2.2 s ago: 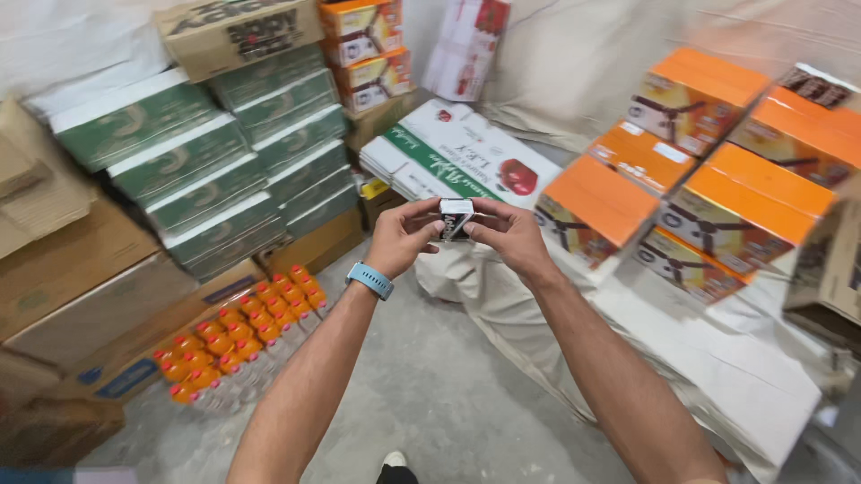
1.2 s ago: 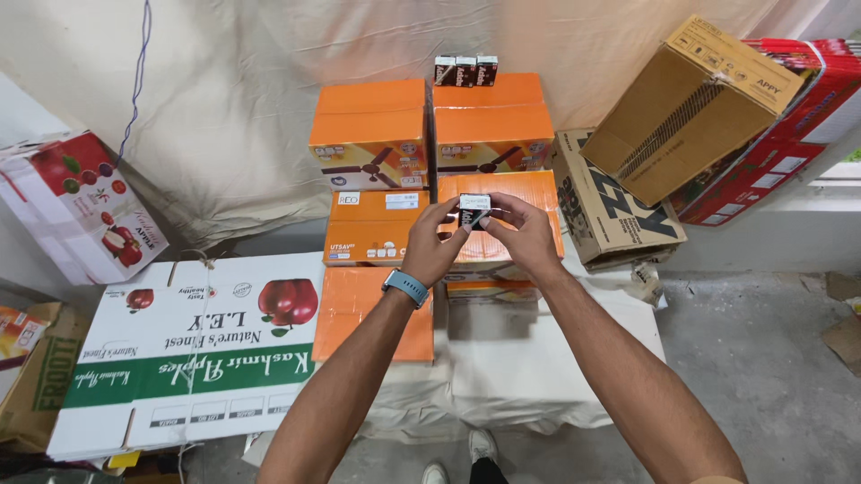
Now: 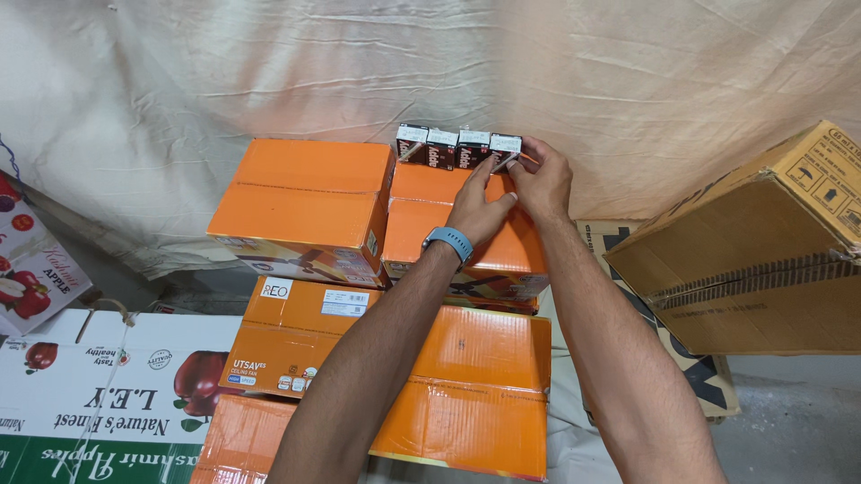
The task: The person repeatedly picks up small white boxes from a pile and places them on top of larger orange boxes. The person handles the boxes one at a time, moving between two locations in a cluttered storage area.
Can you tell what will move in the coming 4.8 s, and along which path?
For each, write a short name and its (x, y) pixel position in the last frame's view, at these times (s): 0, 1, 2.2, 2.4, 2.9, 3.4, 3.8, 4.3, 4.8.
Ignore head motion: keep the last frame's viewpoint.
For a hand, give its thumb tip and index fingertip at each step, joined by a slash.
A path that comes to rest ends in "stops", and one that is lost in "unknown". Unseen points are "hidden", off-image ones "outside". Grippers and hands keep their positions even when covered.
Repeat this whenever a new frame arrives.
small black-and-white Appy juice carton: (504, 152) (518, 138) stops
left hand: (513, 196)/(492, 158) (311, 391)/(311, 303) unknown
right hand: (509, 164)/(522, 133) (380, 336)/(371, 282) unknown

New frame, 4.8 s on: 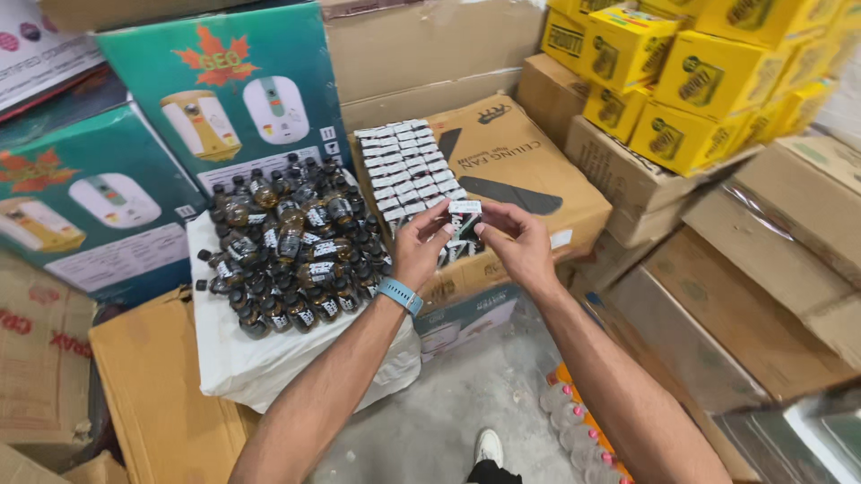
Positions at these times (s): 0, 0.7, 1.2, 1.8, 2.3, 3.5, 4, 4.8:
small black-and-white Appy juice carton: (464, 219) outside hidden hidden hidden hidden hidden hidden
left hand: (452, 228)/(448, 198) outside unknown
right hand: (474, 229)/(480, 204) outside unknown

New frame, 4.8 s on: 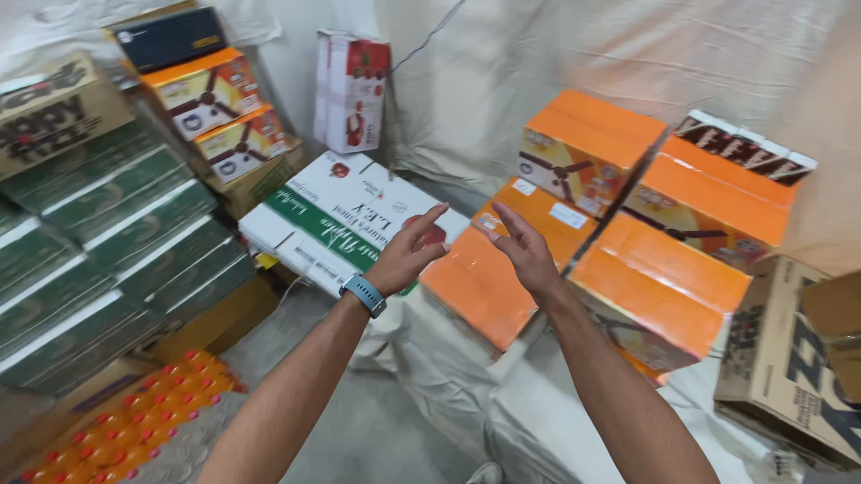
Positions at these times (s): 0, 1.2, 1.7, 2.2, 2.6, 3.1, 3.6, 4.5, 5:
small black-and-white Appy juice carton: hidden hidden outside outside outside hidden outside (95, 383) (512, 280)
left hand: (450, 244)/(448, 205) outside outside outside outside unknown
right hand: (493, 236)/(496, 201) outside outside outside outside unknown

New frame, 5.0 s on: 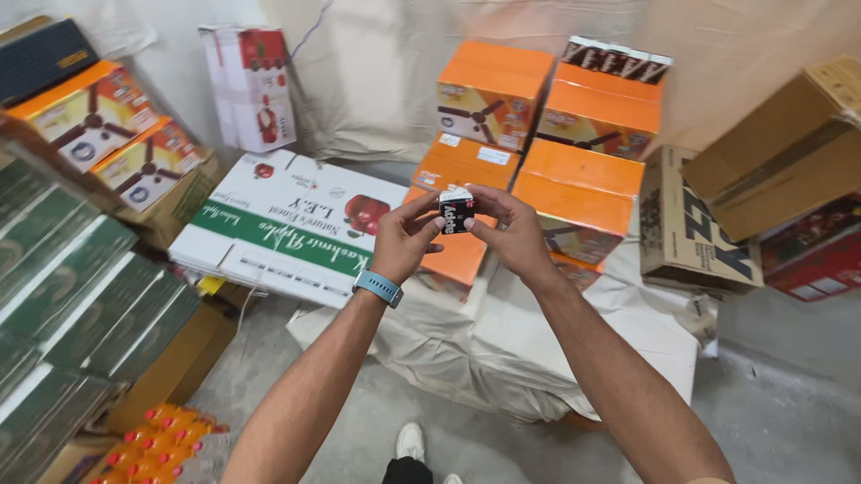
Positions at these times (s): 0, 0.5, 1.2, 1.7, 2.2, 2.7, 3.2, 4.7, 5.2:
small black-and-white Appy juice carton: (456, 211) (571, 156) (572, 83) (573, 65) (579, 56) stops
left hand: (442, 221)/(440, 189) (557, 162)/(544, 125) (562, 101)/(558, 85) (563, 84)/(558, 67) (553, 86)/(546, 58) (474, 139)/(470, 106) (242, 277)/(210, 237) unknown
right hand: (464, 224)/(469, 185) (571, 173)/(586, 155) (571, 100)/(578, 85) (568, 91)/(579, 71) (580, 84)/(584, 61) (517, 128)/(513, 103) (306, 221)/(287, 186) unknown

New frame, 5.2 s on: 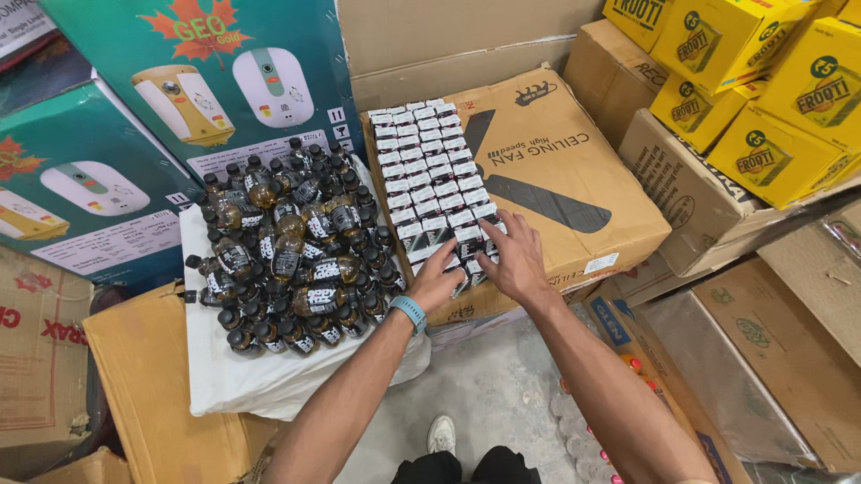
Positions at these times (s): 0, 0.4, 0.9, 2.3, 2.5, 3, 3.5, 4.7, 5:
left hand: (462, 278)/(456, 239) (456, 273)/(446, 237) (475, 246)/(465, 206) unknown
right hand: (478, 258)/(480, 224) (477, 255)/(469, 235) (491, 251)/(501, 203) unknown

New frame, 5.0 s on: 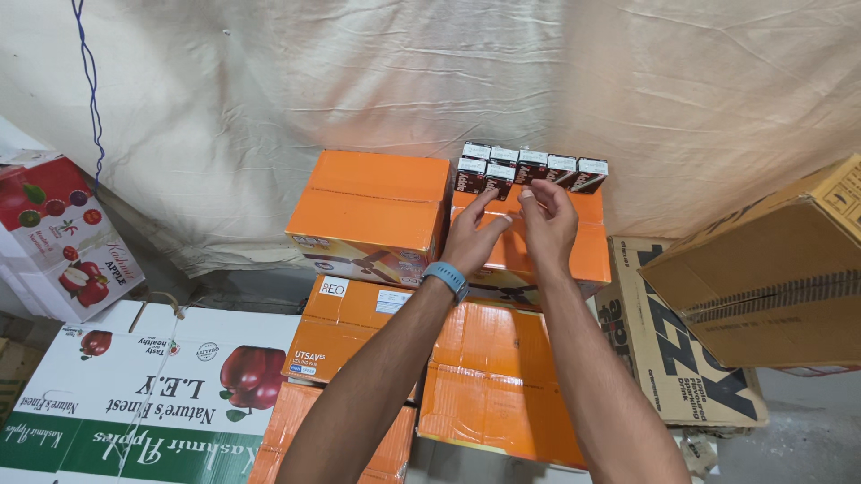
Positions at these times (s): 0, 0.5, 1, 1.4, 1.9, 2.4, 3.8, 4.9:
left hand: (511, 222)/(500, 194) (427, 321)/(423, 259) outside/(163, 423) outside unknown
right hand: (524, 194)/(532, 181) (494, 278)/(483, 243) (281, 431)/(272, 368) outside unknown

